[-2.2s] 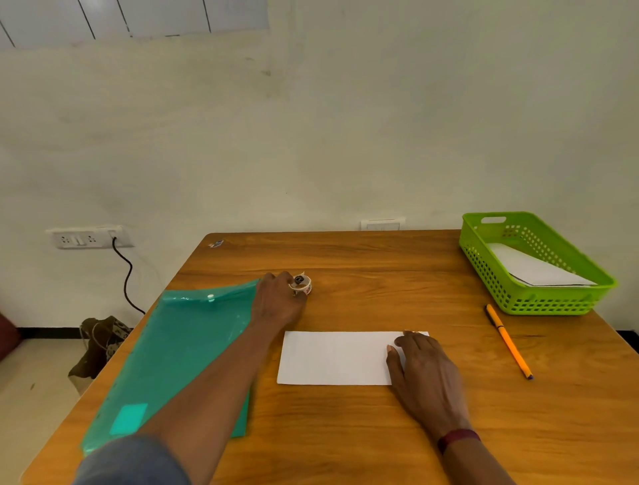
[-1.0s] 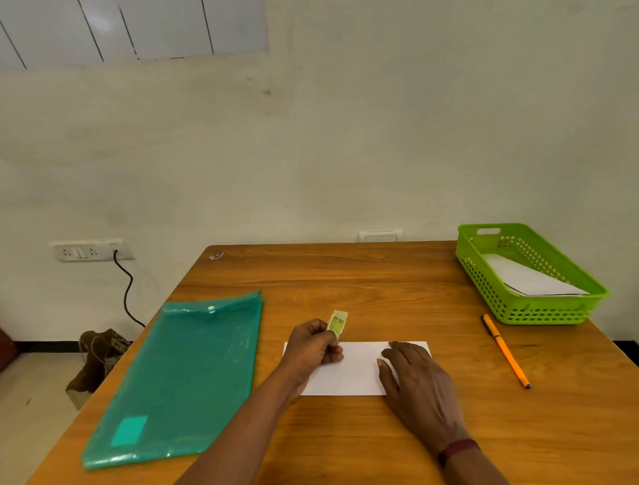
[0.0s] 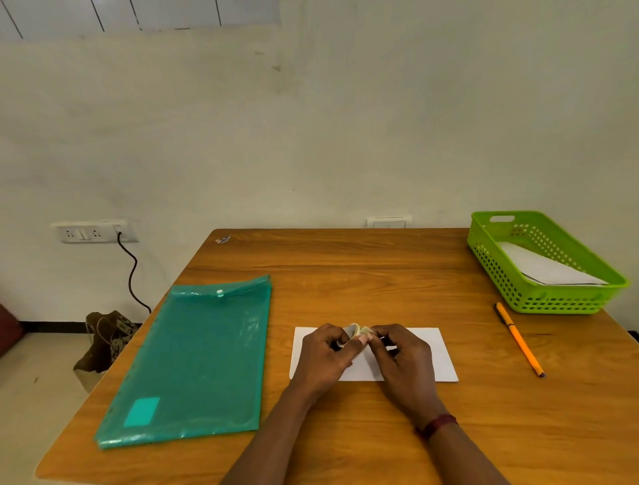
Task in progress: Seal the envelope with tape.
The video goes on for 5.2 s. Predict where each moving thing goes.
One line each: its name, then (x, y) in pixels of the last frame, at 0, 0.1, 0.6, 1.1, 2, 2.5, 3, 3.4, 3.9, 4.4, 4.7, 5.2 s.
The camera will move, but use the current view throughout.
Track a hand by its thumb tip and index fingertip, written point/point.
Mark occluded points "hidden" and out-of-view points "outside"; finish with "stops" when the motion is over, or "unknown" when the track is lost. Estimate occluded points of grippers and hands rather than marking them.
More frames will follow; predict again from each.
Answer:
small green and white tape roll: (355, 334) (356, 334) (359, 334) (355, 331) (356, 333) (356, 332) (355, 330) (356, 330) (356, 329) (352, 326) (352, 323) (312, 293)
left hand: (365, 335)/(356, 352) (364, 335)/(356, 353) (363, 336)/(360, 351) (360, 340)/(361, 334) (361, 349)/(363, 335) (359, 349)/(360, 334) (358, 345)/(359, 332) (361, 346)/(360, 335) (361, 342)/(359, 334) (356, 337)/(353, 332) (356, 335)/(354, 328) (314, 303)/(308, 289)

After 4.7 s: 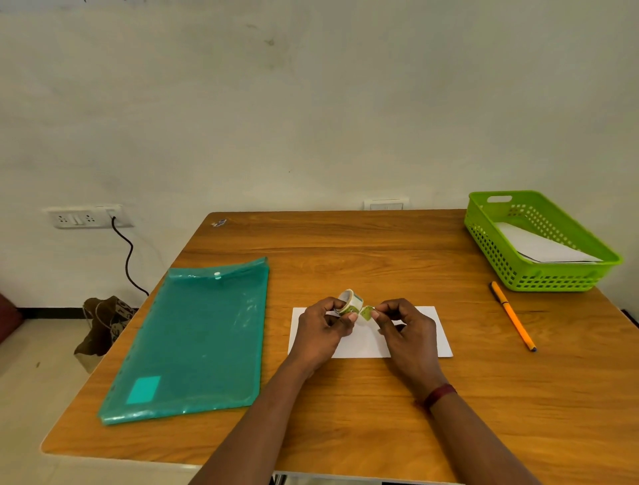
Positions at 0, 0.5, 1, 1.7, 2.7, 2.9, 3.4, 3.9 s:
small green and white tape roll: (349, 303) (310, 274) (295, 271) stops
small green piece of tape: (366, 313) (364, 314) (364, 315) (376, 317) (430, 317) stops
left hand: (353, 314)/(351, 308) (312, 284)/(305, 270) (294, 278)/(291, 259) (359, 316)/(359, 298) (420, 336)/(423, 315) stops
right hand: (375, 315)/(376, 311) (374, 318)/(373, 309) (375, 316)/(372, 307) (389, 311)/(384, 305) (436, 309)/(430, 307) stops

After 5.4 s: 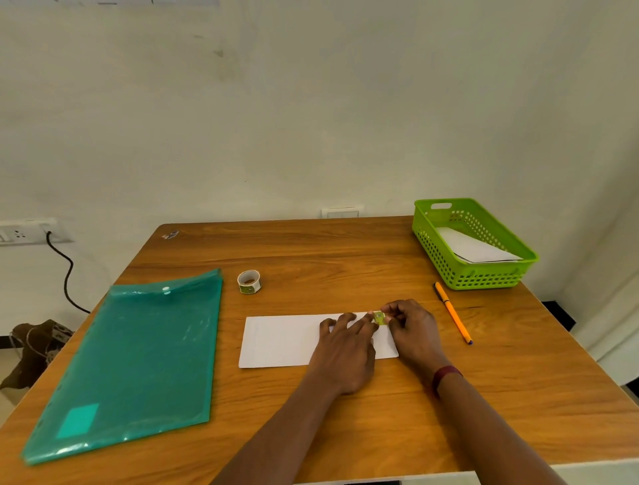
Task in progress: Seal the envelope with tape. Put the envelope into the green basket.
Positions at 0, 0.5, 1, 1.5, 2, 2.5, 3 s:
white envelope: (318, 339) (318, 339) (319, 339) (322, 343) (343, 303) (411, 253) (480, 233)
small green piece of tape: (379, 318) (379, 319) (375, 312) (355, 295) (346, 258) (394, 217) hidden
left hand: (371, 340)/(374, 319) (318, 326)/(313, 300) (277, 321)/(266, 311) (290, 330)/(275, 341) (322, 286)/(321, 299) (392, 258)/(387, 259) (468, 258)/(451, 241)
right hand: (391, 318)/(384, 310) (362, 356)/(355, 345) (303, 380)/(306, 363) (320, 364)/(319, 347) (366, 329)/(359, 336) (439, 266)/(442, 256) (517, 238)/(513, 234)

